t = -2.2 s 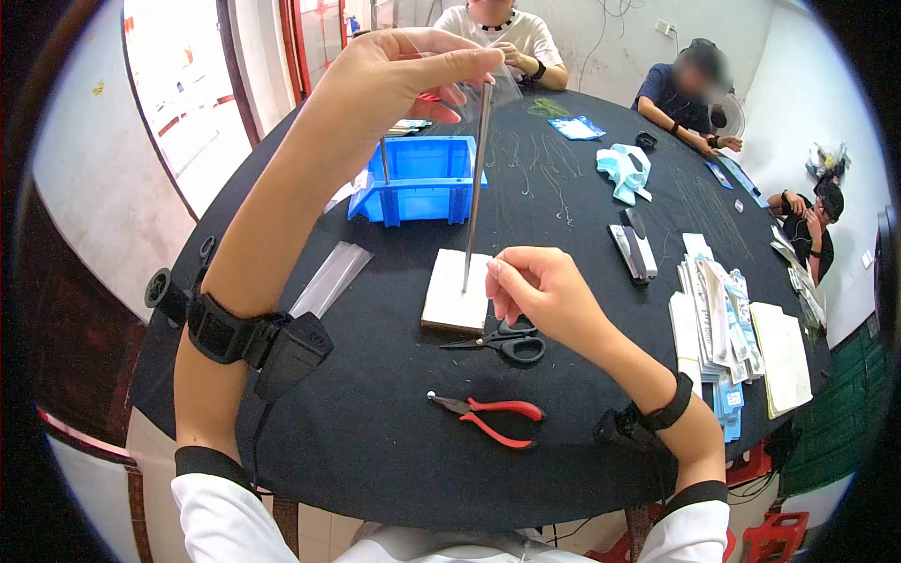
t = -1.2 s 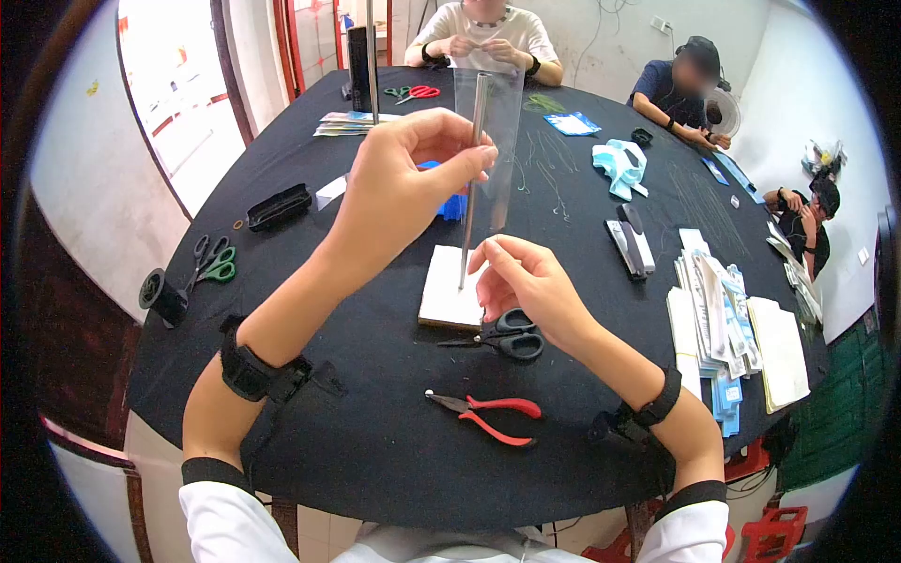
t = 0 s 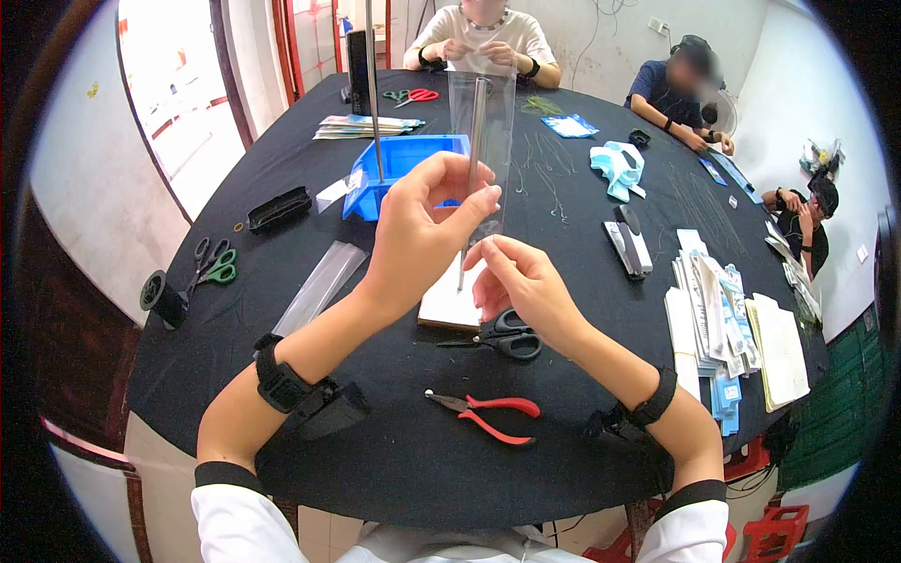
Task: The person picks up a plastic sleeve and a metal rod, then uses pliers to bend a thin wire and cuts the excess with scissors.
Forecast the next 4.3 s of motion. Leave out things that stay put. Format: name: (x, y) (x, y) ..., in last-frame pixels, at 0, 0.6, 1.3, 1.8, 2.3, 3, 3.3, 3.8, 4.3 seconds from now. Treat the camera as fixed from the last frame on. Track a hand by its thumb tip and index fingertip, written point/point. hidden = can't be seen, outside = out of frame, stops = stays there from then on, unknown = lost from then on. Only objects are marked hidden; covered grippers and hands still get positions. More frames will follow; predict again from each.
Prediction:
clear plastic sleeve: (483, 155) (484, 158) (485, 169) (486, 175) (483, 176) (475, 130) (469, 3) outside (286, 296)
left hand: (490, 188)/(487, 180) (488, 190)/(486, 191) (485, 226)/(481, 224) (484, 233)/(479, 233) (485, 236)/(481, 233) (474, 267)/(469, 240) (321, 21)/(487, 122) unknown
right hand: (487, 244)/(469, 269) (480, 259)/(468, 281) (537, 271)/(540, 278) (535, 138)/(537, 132) (499, 87)/(494, 83) (521, 8)/(516, 15) outside (456, 181)/(498, 127) (452, 202)/(459, 207)

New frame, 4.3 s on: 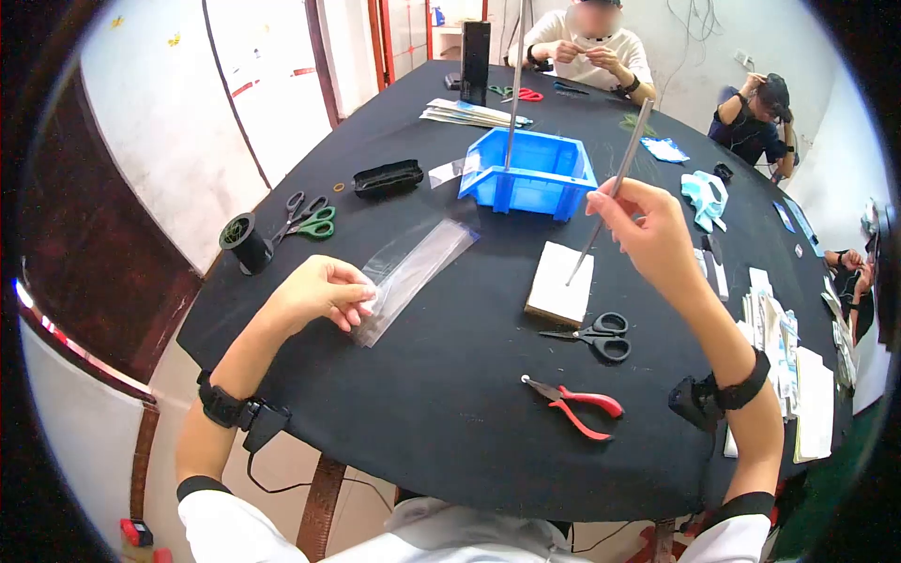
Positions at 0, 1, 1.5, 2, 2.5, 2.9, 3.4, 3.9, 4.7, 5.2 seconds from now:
clear plastic sleeve: (398, 260) (406, 272) (404, 280) (411, 277) (461, 294) (486, 294) (486, 295) (466, 294) (408, 265) (425, 271)
left hand: (371, 290)/(369, 298) (367, 312)/(366, 317) (363, 310)/(359, 313) (370, 307)/(370, 312) (431, 333)/(438, 334) (465, 344)/(470, 344) (465, 345)/(470, 346) (368, 311)/(351, 305) (373, 294)/(367, 297) (377, 322)/(361, 305)
right hand: (594, 200)/(595, 206) (594, 200)/(595, 207) (594, 201)/(594, 209) (592, 201)/(598, 212) (489, 343)/(476, 338) (497, 352)/(490, 355) (489, 357)/(488, 359) (470, 346)/(470, 362) (398, 320)/(393, 328) (414, 302)/(414, 313)

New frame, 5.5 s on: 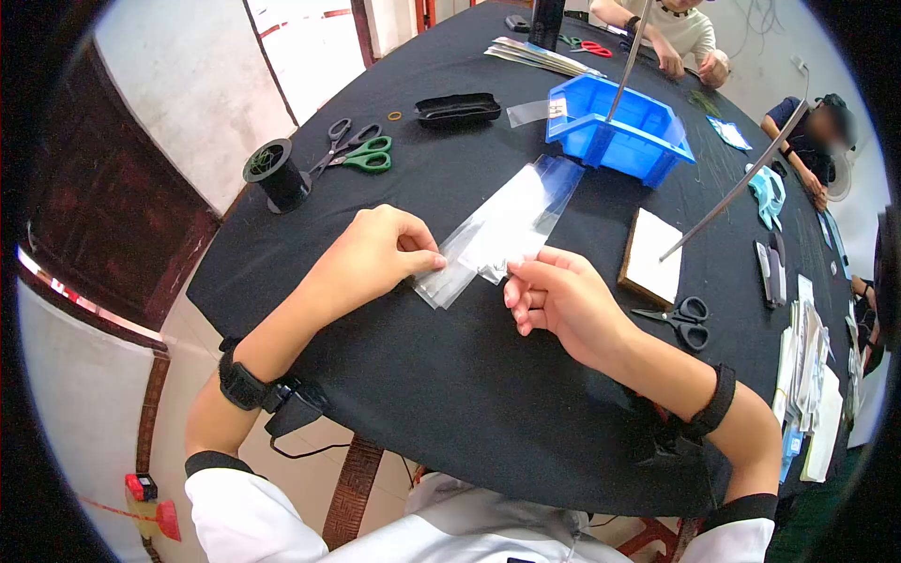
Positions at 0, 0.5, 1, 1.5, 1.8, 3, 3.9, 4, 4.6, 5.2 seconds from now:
clear plastic sleeve: (531, 222) (506, 233) hidden hidden hidden hidden hidden hidden hidden hidden
clear plastic sleeve: (486, 236) (427, 197) (499, 204) (541, 219) (550, 231) (547, 253) (550, 260) (555, 260) stops
left hand: (442, 261)/(429, 260) (398, 195)/(401, 207) (470, 223)/(473, 226) (503, 301)/(510, 297) (513, 311)/(513, 306) (514, 320)/(519, 312) (517, 326)/(522, 322) (517, 327)/(522, 323) (523, 332)/(526, 327) (527, 336)/(530, 333)
right hand: (514, 261)/(510, 273) (496, 281)/(492, 293) (524, 279)/(500, 285) (545, 304)/(524, 308) (545, 312)/(532, 319) (544, 326)/(538, 332) (544, 334)/(539, 348) (546, 335)/(540, 347) (547, 342)/(542, 351) (551, 345)/(550, 353)

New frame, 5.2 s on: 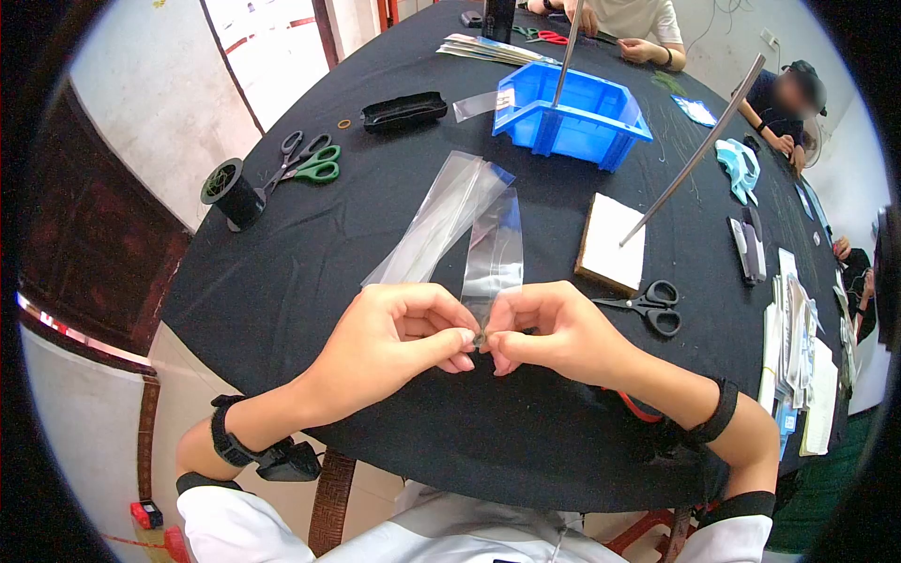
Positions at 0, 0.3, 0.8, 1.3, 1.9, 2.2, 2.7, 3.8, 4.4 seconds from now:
clear plastic sleeve: (494, 259) (495, 262) (501, 277) (504, 282) (354, 196) (381, 230) (421, 227) (426, 237) (435, 230)
clear plastic sleeve: hidden hidden hidden (428, 238) (428, 238) (439, 241) (523, 162) hidden hidden
thin green line with hook: hidden hidden hidden hidden hidden hidden hidden (715, 181) (710, 200)
left hand: (466, 336)/(472, 333) (466, 335)/(471, 332) (467, 354)/(464, 354) (430, 390)/(428, 394) (359, 241)/(366, 255) (379, 246)/(391, 265) (425, 256)/(421, 265) (417, 265)/(401, 224) (547, 285)/(533, 259)
right hand: (494, 345)/(496, 352) (493, 346)/(496, 351) (490, 307)/(478, 323) (526, 233)/(508, 246) (457, 242)/(466, 268) (430, 265)/(453, 284) (501, 194)/(492, 219) (469, 282)/(467, 292) (710, 219)/(709, 228)

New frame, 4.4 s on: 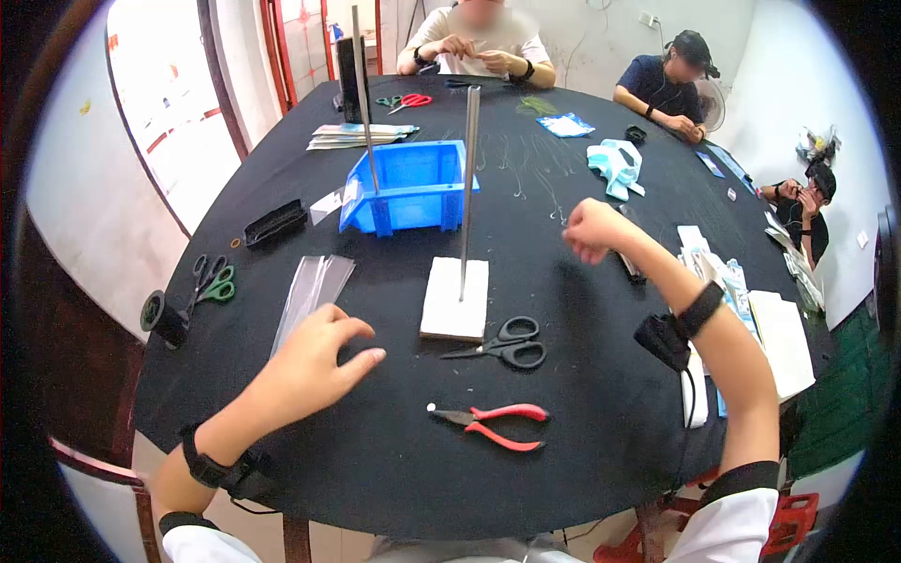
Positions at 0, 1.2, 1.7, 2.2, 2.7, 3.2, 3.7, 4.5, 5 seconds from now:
thin green line with hook: (562, 220) (572, 219) (569, 270) (557, 356) (524, 391) (470, 380) (470, 370) (440, 343) (453, 368)
red-handled pliers: (484, 422) (484, 422) (484, 422) (484, 422) (484, 422) (484, 422) (484, 422) (492, 406) (499, 398)
left hand: (375, 358)/(365, 339) (408, 364)/(416, 335) (414, 391)/(418, 369) (533, 389)/(549, 393) (490, 369)/(504, 384) (466, 383)/(483, 419) (453, 364)/(473, 368) (437, 350)/(453, 362) (462, 403)/(470, 412)
right hand: (569, 237)/(572, 245) (580, 207)/(580, 199) (731, 349)/(735, 315) (600, 343)/(599, 321) (564, 391)/(538, 378) (515, 372)/(497, 364) (509, 389)/(489, 378) (496, 431)/(503, 402) (492, 398)/(491, 387)

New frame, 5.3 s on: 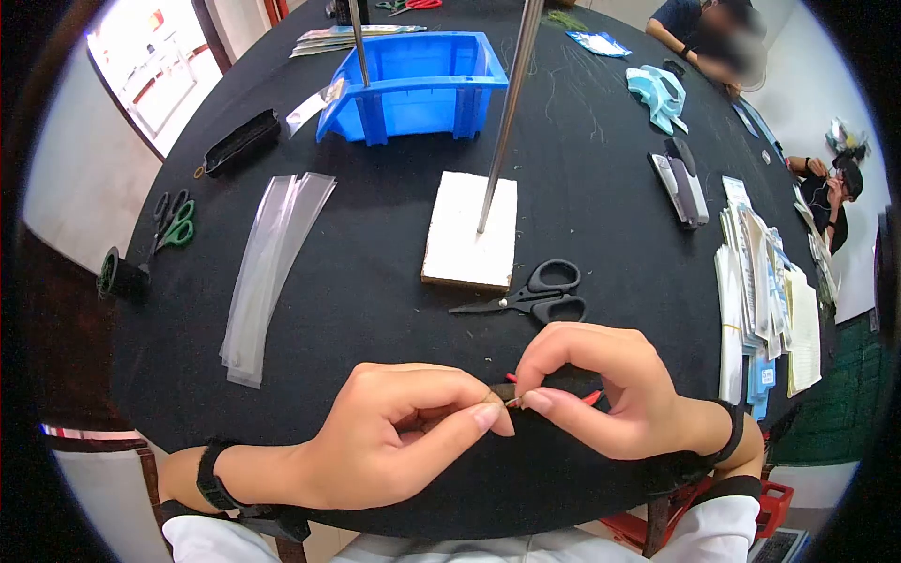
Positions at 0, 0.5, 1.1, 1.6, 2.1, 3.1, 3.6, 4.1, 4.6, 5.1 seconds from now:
thin green line with hook: (510, 403) (506, 408) (499, 401) (497, 400) (454, 341) (493, 388) (479, 369) (444, 339) stops
red-handled pliers: (542, 391) (542, 391) (542, 391) (542, 391) (521, 392) (539, 364) (531, 346) (525, 349) (529, 343) (528, 353)
left hand: (486, 412)/(496, 426) (483, 419)/(493, 416) (475, 419)/(491, 399) (472, 419)/(487, 401) (436, 352)/(445, 347) (475, 404)/(487, 402) (462, 387)/(481, 391) (429, 354)/(440, 343) stops
right hand: (534, 402)/(532, 390) (522, 410)/(520, 392) (514, 408)/(517, 391) (514, 403)/(515, 391) (541, 423)/(546, 388) (514, 392)/(510, 377) (525, 378)/(513, 345) (528, 382)/(526, 334) (528, 381)/(535, 345) (526, 387)/(539, 362)

